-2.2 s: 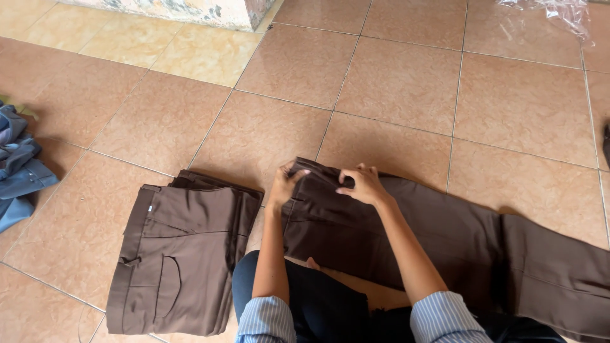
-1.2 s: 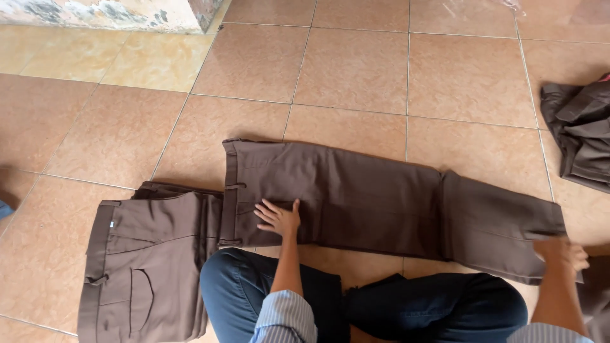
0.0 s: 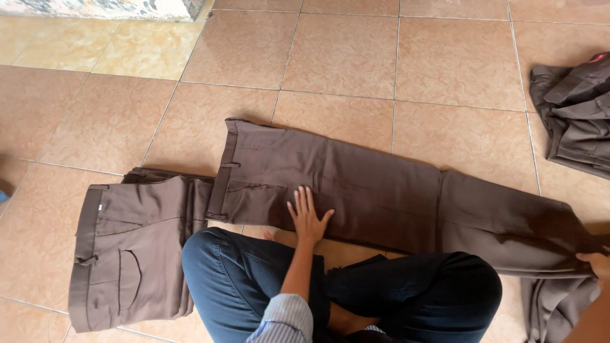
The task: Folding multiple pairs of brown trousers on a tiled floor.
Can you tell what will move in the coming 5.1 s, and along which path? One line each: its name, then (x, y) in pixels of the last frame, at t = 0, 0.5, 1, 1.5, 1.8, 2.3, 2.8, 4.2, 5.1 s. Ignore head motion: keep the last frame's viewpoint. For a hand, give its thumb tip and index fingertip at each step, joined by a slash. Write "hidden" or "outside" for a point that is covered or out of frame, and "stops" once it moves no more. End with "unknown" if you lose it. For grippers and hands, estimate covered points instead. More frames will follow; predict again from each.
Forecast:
brown trousers: (391, 200) (381, 197) (327, 186) (331, 189) (340, 189) (334, 191) (321, 192) (351, 185) (347, 207)
left hand: (334, 211)/(308, 189) (347, 204)/(328, 188) (357, 187)/(351, 170) (330, 201)/(319, 184) (358, 221)/(347, 197) (307, 156)/(336, 159) (274, 180)/(261, 183) (296, 173)/(298, 166) (304, 174)/(301, 182)
right hand: (572, 250)/(598, 247) (504, 160)/(531, 130) (377, 196)/(380, 186) (425, 207)/(444, 211) (446, 192)/(457, 196) (350, 154)/(362, 151) (366, 211)/(383, 206) (410, 201)/(397, 210) (383, 198)/(391, 180)

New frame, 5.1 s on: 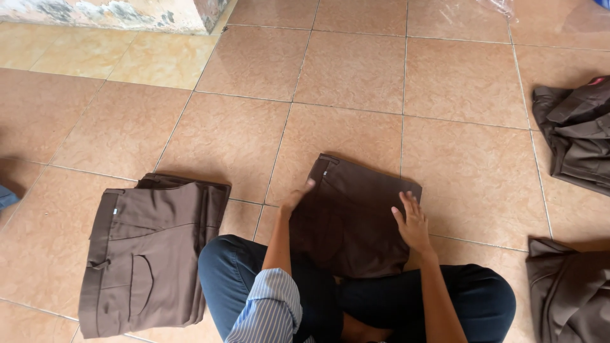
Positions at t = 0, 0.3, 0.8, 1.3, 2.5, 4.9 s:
brown trousers: (355, 217) (355, 211) (350, 204) (349, 209) (190, 174) (155, 256)
left hand: (312, 182)/(308, 190) (319, 194)/(304, 185) (327, 200)/(309, 181) (328, 195)/(311, 168) (131, 136)/(108, 135) unknown
right hand: (392, 210)/(400, 192) (364, 221)/(371, 199) (378, 213)/(394, 198) (378, 210)/(391, 192) (268, 155)/(281, 137) outside

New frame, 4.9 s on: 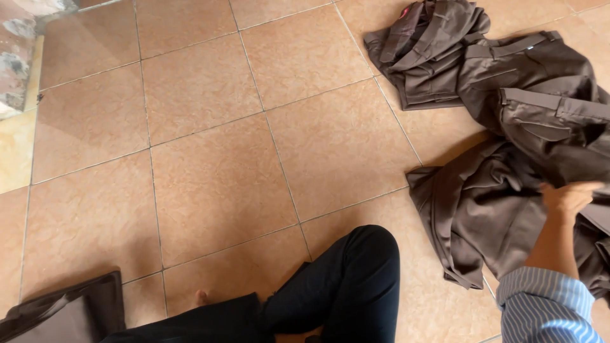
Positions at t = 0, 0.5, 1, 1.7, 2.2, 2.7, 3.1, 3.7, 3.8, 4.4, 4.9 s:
brown trousers: (558, 152) (466, 107) (314, 229) (291, 157) (316, 185) (310, 196) (293, 200) (303, 204) (302, 203) (310, 203) (301, 210)
right hand: (544, 180)/(604, 186) (490, 33)/(493, 32) (252, 286)/(246, 284) (325, 179)/(330, 165) (318, 233)/(291, 198) (288, 243)/(285, 206) (307, 227)/(312, 209) (343, 206)/(352, 171) (340, 205)/(349, 175) (318, 237)/(323, 212) (340, 227)/(347, 224)

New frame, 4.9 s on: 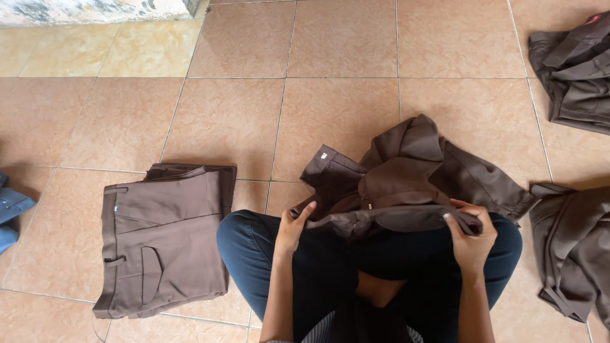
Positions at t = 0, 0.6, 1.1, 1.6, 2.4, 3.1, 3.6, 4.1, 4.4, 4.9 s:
brown trousers: (410, 183) (406, 185) (404, 191) (406, 184) (426, 176) (414, 169) (332, 162) (423, 113) (409, 144) (387, 108)
left hand: (319, 203)/(317, 202) (277, 201)/(278, 182) (281, 191)/(286, 186) (304, 173)/(314, 176) (383, 186)/(362, 135) (314, 170)/(338, 160) (178, 81)/(167, 63) (214, 111)/(207, 96) (233, 113)/(235, 103) (233, 139)/(217, 134)
right hand: (444, 213)/(455, 213) (477, 222)/(476, 215) (468, 255)/(464, 223) (407, 205)/(401, 205) (368, 154)/(361, 144) (384, 166)/(386, 144) (430, 166)/(440, 156) (585, 113)/(569, 136) (581, 115)/(586, 108) (524, 166)/(522, 158)

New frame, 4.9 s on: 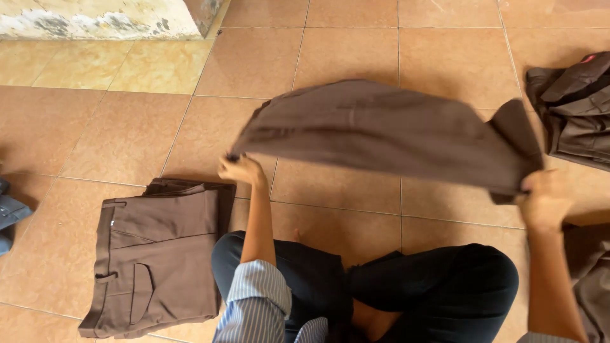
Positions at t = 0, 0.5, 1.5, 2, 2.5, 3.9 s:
brown trousers: (396, 133) (381, 182) (369, 189) (403, 189) (415, 197) (415, 193)
left hand: (243, 155)/(228, 150) (256, 202)/(268, 211) (256, 213)/(267, 222) (257, 214)/(268, 217) (260, 215)/(257, 223) (302, 171)/(292, 172)
right hand: (531, 196)/(529, 188) (486, 230)/(476, 213) (474, 187)/(481, 192) (590, 213)/(602, 219) (589, 259)/(600, 255) (300, 185)/(296, 177)

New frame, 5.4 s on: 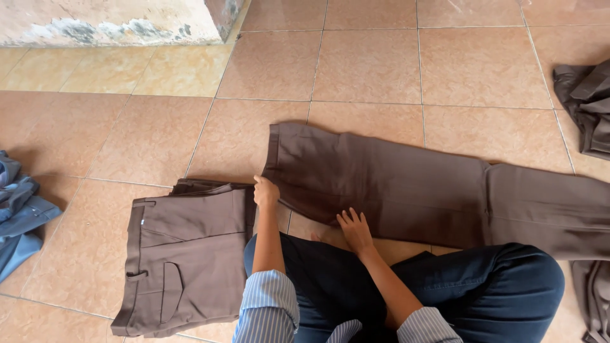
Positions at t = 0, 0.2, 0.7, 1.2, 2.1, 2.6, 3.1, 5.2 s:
brown trousers: (429, 195) (433, 197) (430, 197) (438, 198) (443, 197) (428, 187) (388, 181) (448, 198)
left hand: (270, 182)/(259, 178) (274, 187)/(262, 184) (266, 187)/(259, 178) (350, 215)/(349, 211) (361, 233)/(365, 224) (329, 185)/(332, 178) (373, 222)/(363, 171) (347, 200)/(349, 191)
right hand: (343, 222)/(337, 214) (348, 226)/(338, 216) (360, 232)/(355, 215) (366, 218)/(364, 213) (441, 243)/(441, 245) (435, 225)/(437, 223) (423, 191)/(419, 180) unknown

